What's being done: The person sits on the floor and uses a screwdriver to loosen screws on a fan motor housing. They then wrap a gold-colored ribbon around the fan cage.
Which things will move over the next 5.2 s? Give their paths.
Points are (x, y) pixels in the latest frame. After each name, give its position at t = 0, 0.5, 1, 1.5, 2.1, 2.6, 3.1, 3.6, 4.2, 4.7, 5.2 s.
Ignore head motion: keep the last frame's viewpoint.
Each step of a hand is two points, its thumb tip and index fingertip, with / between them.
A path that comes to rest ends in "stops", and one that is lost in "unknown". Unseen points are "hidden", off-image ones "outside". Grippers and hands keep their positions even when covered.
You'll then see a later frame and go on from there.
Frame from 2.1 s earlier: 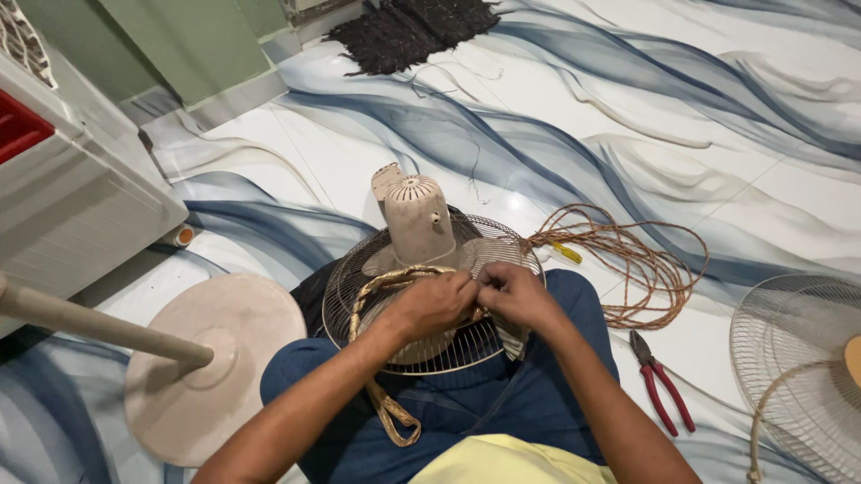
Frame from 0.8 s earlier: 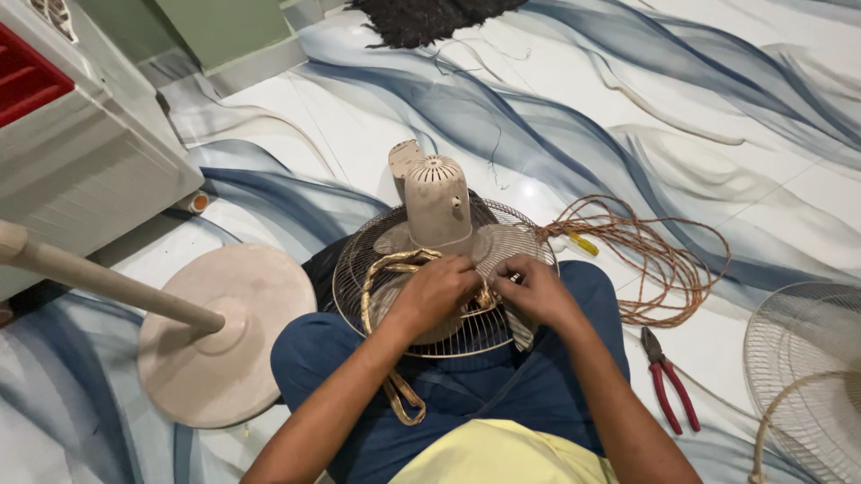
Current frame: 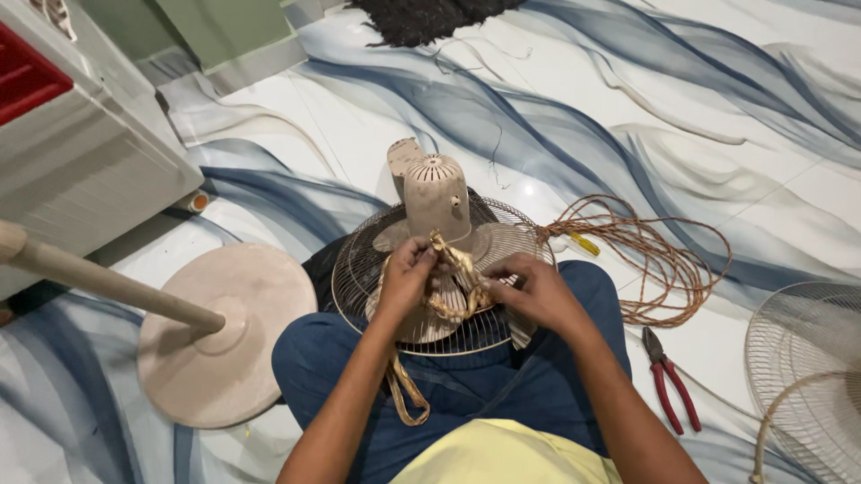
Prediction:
gold ribbon: (453, 266) (452, 270) (461, 274) (445, 251) (444, 247) (455, 248) (475, 289) (466, 287) (475, 294) (472, 295) (468, 292)
left hand: (435, 252)/(439, 249) (434, 262)/(433, 240) (444, 279)/(440, 264) (471, 300)/(472, 277) (473, 267)/(471, 265) (470, 263)/(474, 263) (475, 292)/(481, 262) (467, 293)/(468, 279) (471, 295)/(478, 283) (475, 292)/(476, 279) (476, 303)/(477, 283)
right hand: (490, 286)/(490, 275) (491, 292)/(475, 266) (500, 266)/(498, 245) (521, 234)/(514, 218) (499, 299)/(489, 287) (501, 299)/(503, 288) (489, 306)/(492, 282) (486, 312)/(490, 302) (503, 296)/(498, 282) (492, 297)/(490, 287) (493, 297)/(491, 289)

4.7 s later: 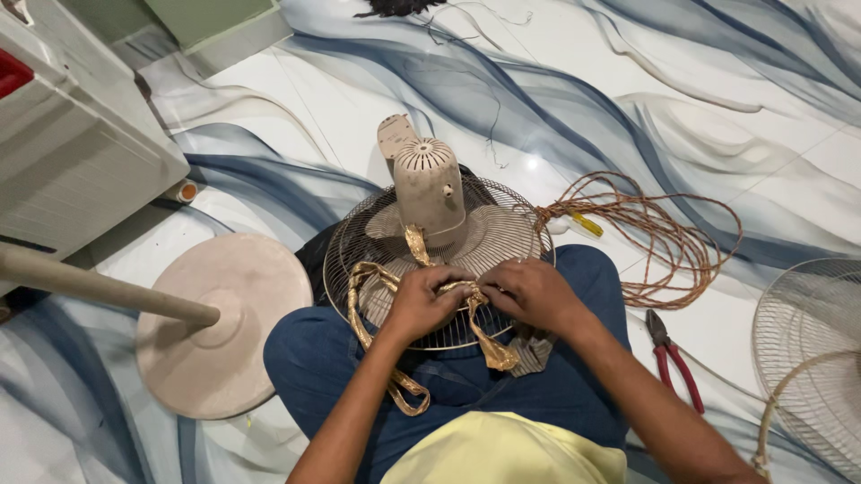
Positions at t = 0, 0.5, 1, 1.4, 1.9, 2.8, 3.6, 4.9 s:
gold ribbon: (465, 292) (461, 288) (458, 291) (452, 296) (441, 294) (450, 299) (455, 299) (443, 305)
left hand: (468, 289)/(469, 275) (469, 300)/(470, 279) (473, 305)/(478, 272) (462, 306)/(470, 287) (438, 295)/(448, 285) (441, 306)/(452, 278) (459, 292)/(454, 286) (439, 317)/(446, 293)
right hand: (486, 294)/(484, 282) (487, 293)/(485, 285) (489, 304)/(490, 286) (504, 258)/(501, 246) (460, 321)/(459, 286) (459, 315)/(460, 300) (480, 301)/(476, 289) (455, 319)/(458, 301)

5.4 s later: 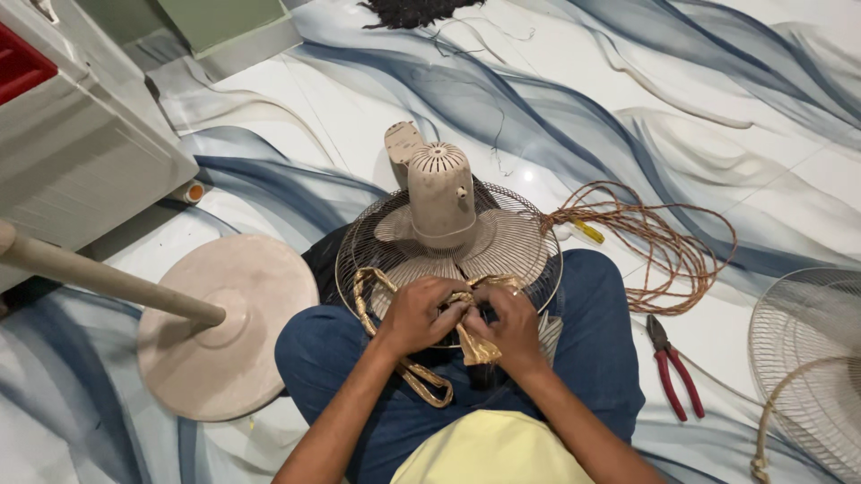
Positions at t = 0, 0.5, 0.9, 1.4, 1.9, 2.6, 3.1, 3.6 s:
gold ribbon: (459, 301) (454, 306) (452, 306) (455, 313) (448, 301) (447, 294) (450, 288) (453, 284)
left hand: (462, 305)/(464, 289) (456, 312)/(460, 293) (452, 311)/(458, 294) (458, 310)/(464, 293) (437, 317)/(446, 302) (449, 315)/(441, 293) (458, 312)/(453, 275) (454, 297)/(451, 271)
right hand: (468, 313)/(477, 295) (478, 319)/(473, 304) (475, 308)/(471, 295) (472, 306)/(468, 290) (471, 304)/(465, 284) (460, 304)/(469, 259) (471, 302)/(474, 278) (479, 296)/(471, 281)

